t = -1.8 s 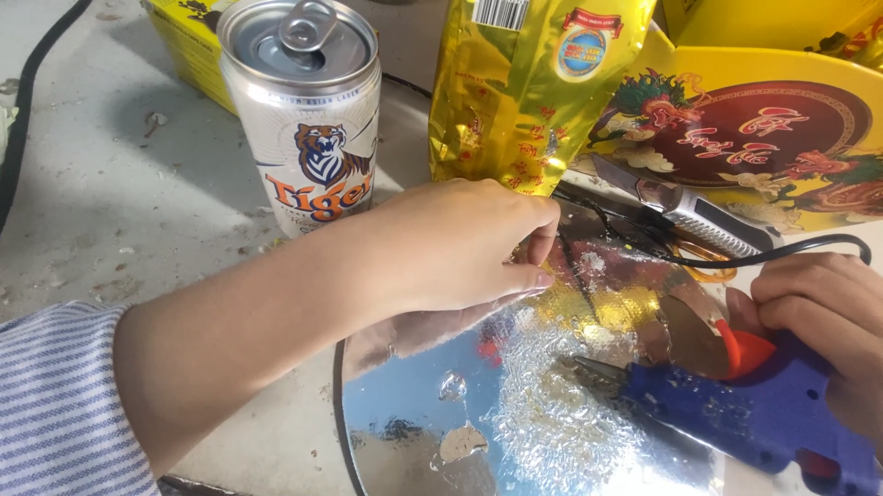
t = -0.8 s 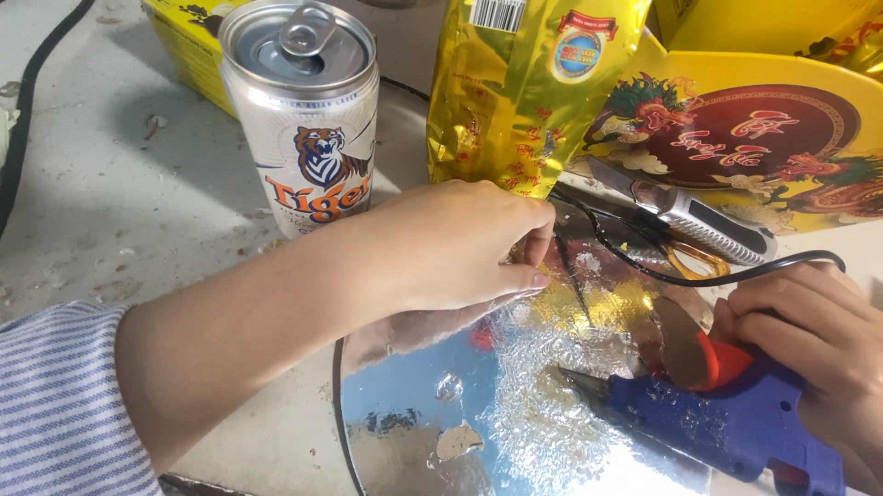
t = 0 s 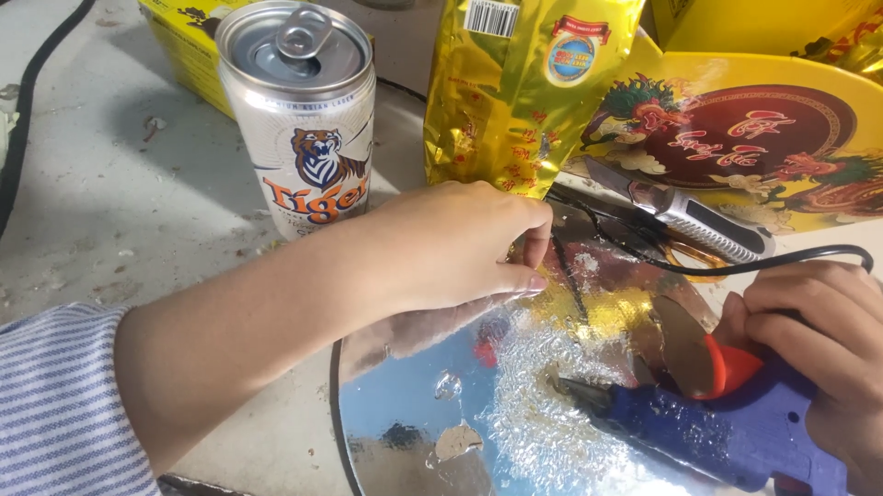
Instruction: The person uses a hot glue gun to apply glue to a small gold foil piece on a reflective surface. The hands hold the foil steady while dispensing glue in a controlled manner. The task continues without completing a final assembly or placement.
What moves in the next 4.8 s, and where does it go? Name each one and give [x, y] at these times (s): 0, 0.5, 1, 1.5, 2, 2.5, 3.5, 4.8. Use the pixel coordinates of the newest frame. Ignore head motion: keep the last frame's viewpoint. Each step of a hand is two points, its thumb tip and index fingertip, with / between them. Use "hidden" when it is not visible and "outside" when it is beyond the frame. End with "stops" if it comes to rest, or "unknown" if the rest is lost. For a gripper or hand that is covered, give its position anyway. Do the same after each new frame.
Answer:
blue hot glue gun: [720, 424] [708, 399] [705, 405] [703, 414] [705, 424] [717, 424] [711, 394] [708, 411]
right hand: [737, 307]/[755, 334] [739, 307]/[727, 330] [778, 321]/[721, 337] [758, 308]/[723, 338] [760, 323]/[720, 342] [739, 323]/[731, 338] [741, 308]/[724, 327] [754, 311]/[723, 337]

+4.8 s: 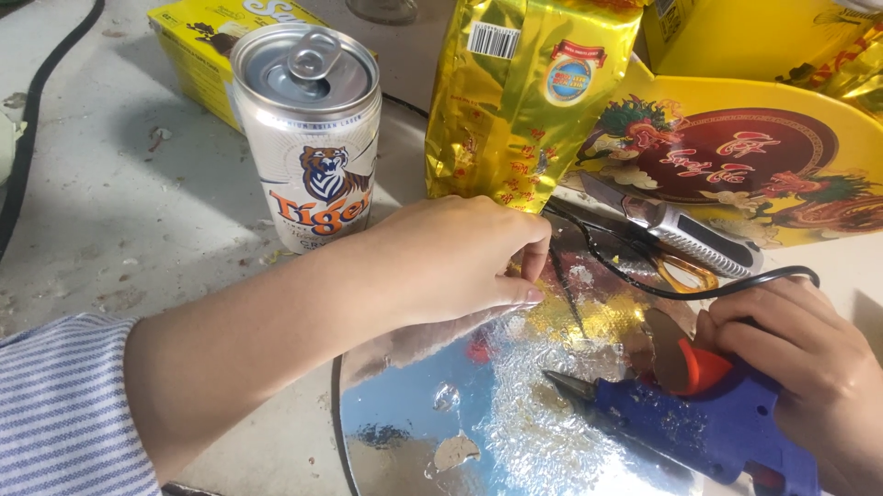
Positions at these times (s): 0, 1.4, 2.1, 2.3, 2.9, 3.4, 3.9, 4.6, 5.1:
blue hot glue gun: [701, 419] [692, 417] [692, 435] [695, 438] [705, 440] [703, 417] [701, 430] [716, 432] [695, 409]
right hand: [744, 321]/[715, 346] [784, 361]/[708, 340] [756, 329]/[710, 356] [754, 331]/[714, 361] [738, 343]/[717, 358] [753, 319]/[721, 350] [746, 331]/[716, 356] [738, 341]/[729, 365] [764, 334]/[716, 348]

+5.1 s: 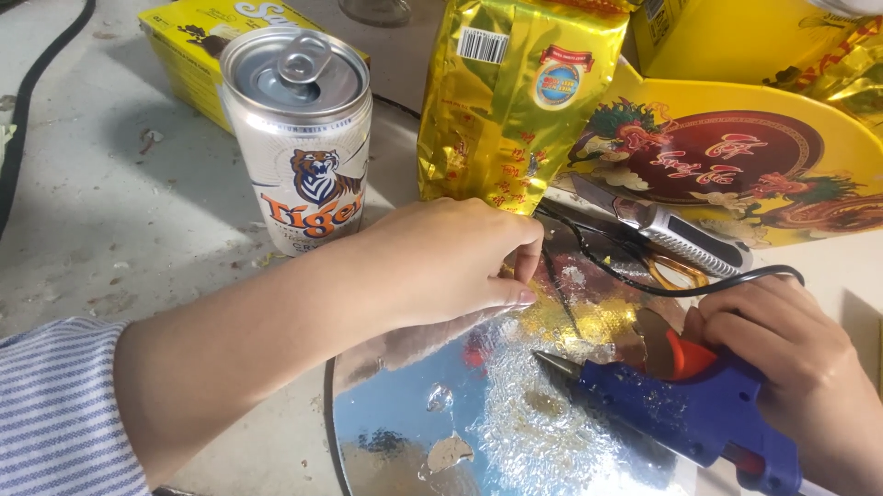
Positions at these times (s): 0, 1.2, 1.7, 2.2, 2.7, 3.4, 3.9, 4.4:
blue hot glue gun: [687, 406] [690, 435] [706, 416] [682, 407] [681, 425] [694, 432] [681, 402] [675, 416]
right hand: [754, 332]/[707, 346] [730, 335]/[699, 356] [731, 328]/[722, 350] [766, 346]/[701, 340] [771, 364]/[690, 351] [743, 326]/[714, 362] [759, 347]/[700, 338] [769, 371]/[697, 350]

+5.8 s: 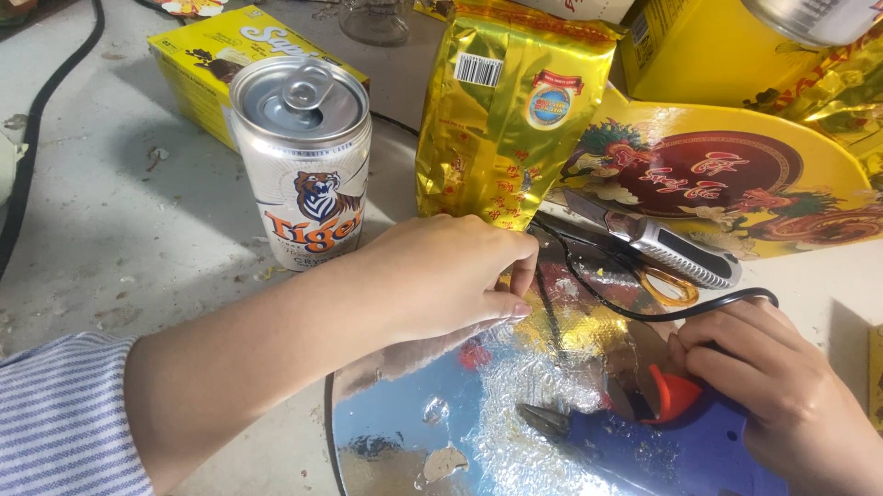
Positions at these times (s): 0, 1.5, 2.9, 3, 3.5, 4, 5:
blue hot glue gun: [679, 449] [721, 432] [718, 419] [741, 410] [798, 402] [813, 335] [679, 322]
right hand: [754, 372]/[690, 373] [720, 329]/[732, 353] [689, 357]/[712, 384] [694, 352]/[714, 385] [660, 390]/[718, 369] [720, 362]/[729, 316] [707, 378]/[682, 375]

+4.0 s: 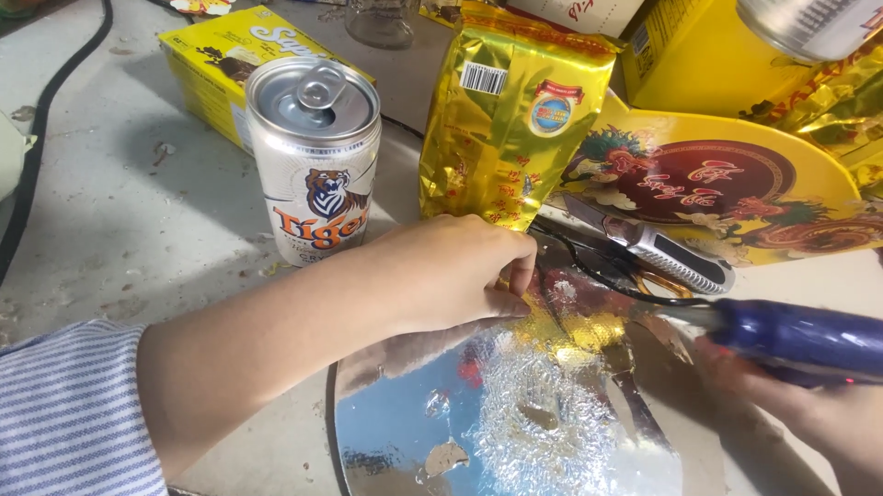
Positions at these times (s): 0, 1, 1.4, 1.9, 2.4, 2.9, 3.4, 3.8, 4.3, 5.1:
blue hot glue gun: [807, 342] [677, 327] [656, 323] [650, 313] [652, 319] [650, 324] [649, 330] [652, 332] [652, 316] [649, 328]
right hand: [716, 367]/[726, 323] [703, 382]/[679, 380] [681, 378]/[669, 311] [674, 368]/[687, 316] [688, 380]/[719, 316] [680, 374]/[673, 334] [686, 383]/[693, 324] [684, 380]/[690, 326] [675, 365]/[669, 340] [672, 374]/[677, 348]

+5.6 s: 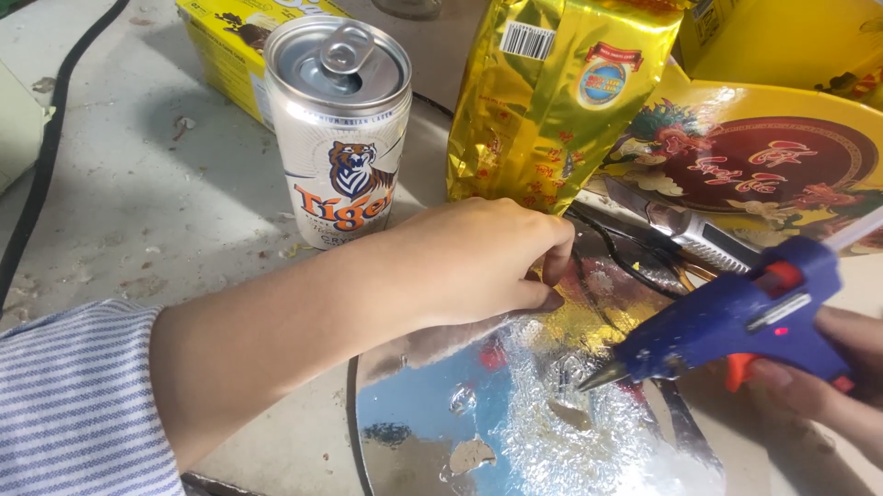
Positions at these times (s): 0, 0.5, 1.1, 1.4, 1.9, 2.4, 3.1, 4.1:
blue hot glue gun: [735, 316] [719, 319] [730, 318] [770, 309] [746, 325] [738, 332] [760, 323] [736, 335]
right hand: [756, 373]/[741, 326] [753, 370]/[750, 333] [759, 366]/[742, 325] [787, 359]/[786, 287] [767, 369]/[755, 304] [760, 375]/[742, 320] [780, 367]/[779, 299] [757, 376]/[733, 321]

